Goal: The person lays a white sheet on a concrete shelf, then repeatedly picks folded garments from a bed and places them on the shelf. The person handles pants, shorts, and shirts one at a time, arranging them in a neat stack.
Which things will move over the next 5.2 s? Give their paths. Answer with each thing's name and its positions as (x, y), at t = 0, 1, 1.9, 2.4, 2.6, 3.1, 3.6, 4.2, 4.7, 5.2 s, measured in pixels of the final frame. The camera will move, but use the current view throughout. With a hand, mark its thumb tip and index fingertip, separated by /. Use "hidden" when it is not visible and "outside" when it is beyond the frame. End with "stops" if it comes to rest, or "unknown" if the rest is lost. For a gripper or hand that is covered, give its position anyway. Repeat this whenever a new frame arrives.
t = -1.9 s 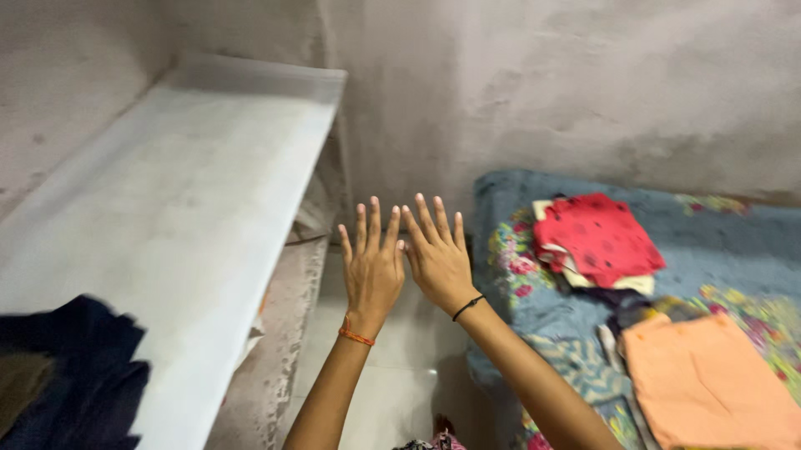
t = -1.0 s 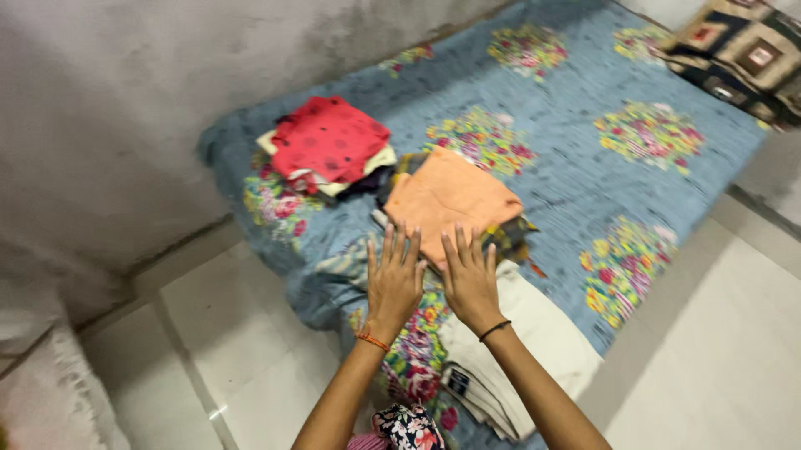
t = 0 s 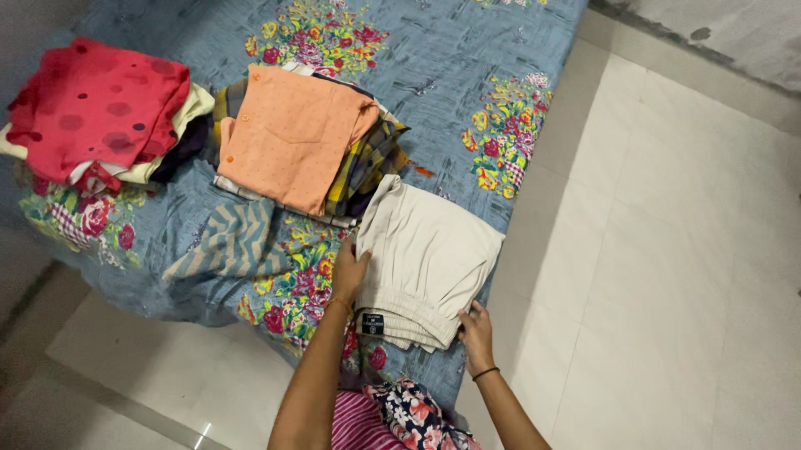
cream folded pants: (423, 260) (379, 271) outside outside outside hidden hidden hidden hidden hidden
left hand: (370, 252)/(352, 237) (331, 306)/(317, 291) outside outside outside unknown
right hand: (461, 311)/(469, 301) (421, 303)/(427, 285) (80, 422)/(73, 396) outside outside outside unknown

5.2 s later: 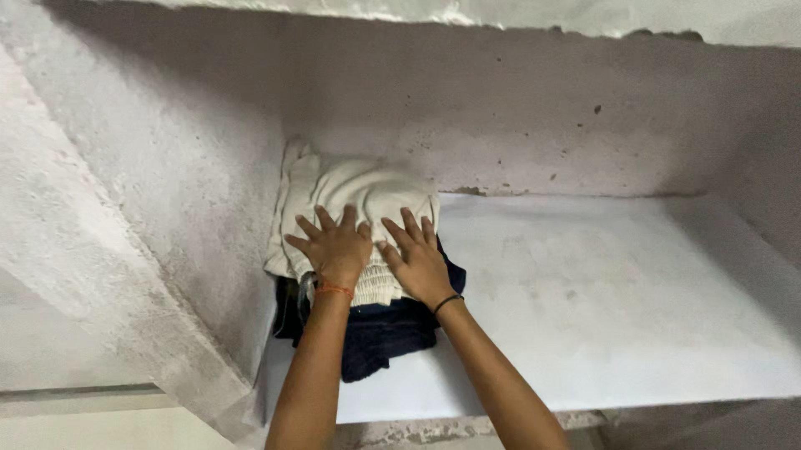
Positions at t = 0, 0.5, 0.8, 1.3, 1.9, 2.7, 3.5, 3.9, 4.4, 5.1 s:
cream folded pants: (357, 222) (375, 236) stops
left hand: (363, 225)/(347, 207) (526, 284)/(516, 245) (659, 386)/(674, 348) outside outside unknown
right hand: (381, 248)/(386, 220) (521, 303)/(540, 264) (656, 391)/(681, 358) outside outside unknown

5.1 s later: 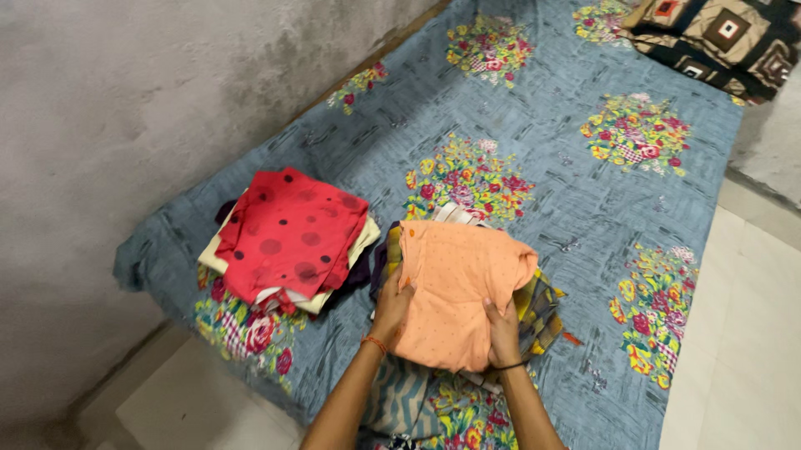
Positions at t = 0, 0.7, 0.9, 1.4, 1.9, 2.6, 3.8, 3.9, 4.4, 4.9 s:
peach folded shirt: (456, 292) (282, 355) (205, 403) outside outside hidden outside outside outside outside
left hand: (412, 287)/(406, 261) (215, 392)/(190, 361) outside/(88, 444) outside unknown
right hand: (486, 298)/(491, 281) (317, 346)/(315, 311) (242, 389)/(233, 351) outside outside unknown

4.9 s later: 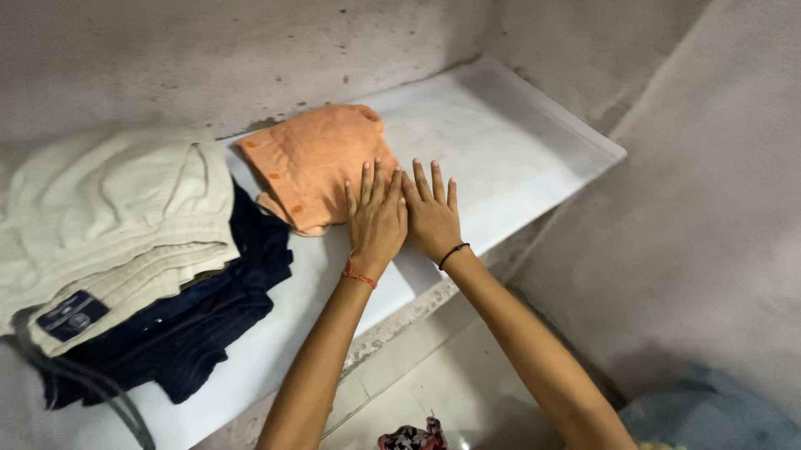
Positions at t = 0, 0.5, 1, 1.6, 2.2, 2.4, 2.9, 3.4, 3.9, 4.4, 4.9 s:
left hand: (403, 201)/(396, 171) (504, 249)/(506, 218) (648, 351)/(663, 319) outside outside outside outside outside outside outside outside
right hand: (403, 203)/(403, 171) (501, 252)/(511, 217) (648, 353)/(675, 325) outside outside outside outside outside outside outside outside

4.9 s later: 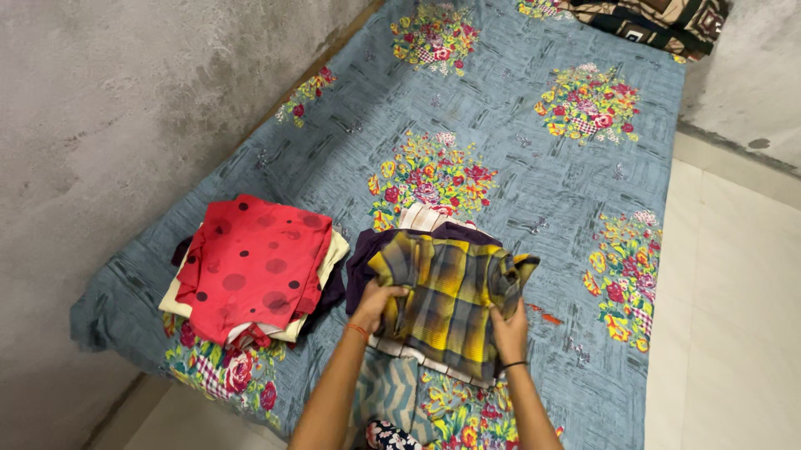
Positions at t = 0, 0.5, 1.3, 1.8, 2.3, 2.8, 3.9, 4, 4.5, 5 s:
yellow and grey plaid shirt: (447, 300) (408, 306) outside outside hidden hidden hidden hidden hidden hidden
left hand: (405, 291)/(401, 275) (330, 295)/(346, 297) outside outside unknown
right hand: (491, 304)/(507, 292) (478, 285)/(476, 271) (280, 344)/(273, 331) outside outside unknown

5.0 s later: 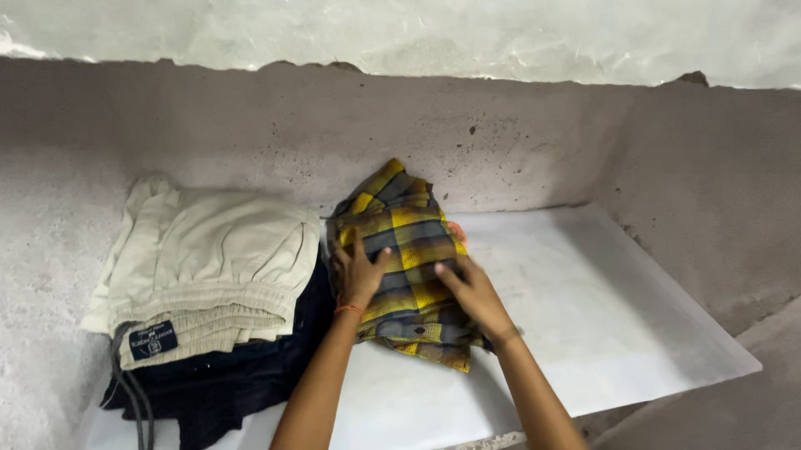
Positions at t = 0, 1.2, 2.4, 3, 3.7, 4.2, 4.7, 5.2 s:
yellow and grey plaid shirt: (403, 269) (403, 307) (418, 285) (419, 289) (427, 305) (427, 305) hidden hidden
left hand: (392, 254)/(357, 230) (414, 298)/(409, 283) (396, 269)/(375, 245) (450, 328)/(436, 298) outside/(589, 441) outside outside unknown
right hand: (440, 268)/(444, 257) (366, 221)/(375, 213) (416, 260)/(425, 231) (465, 334)/(471, 309) outside outside outside unknown

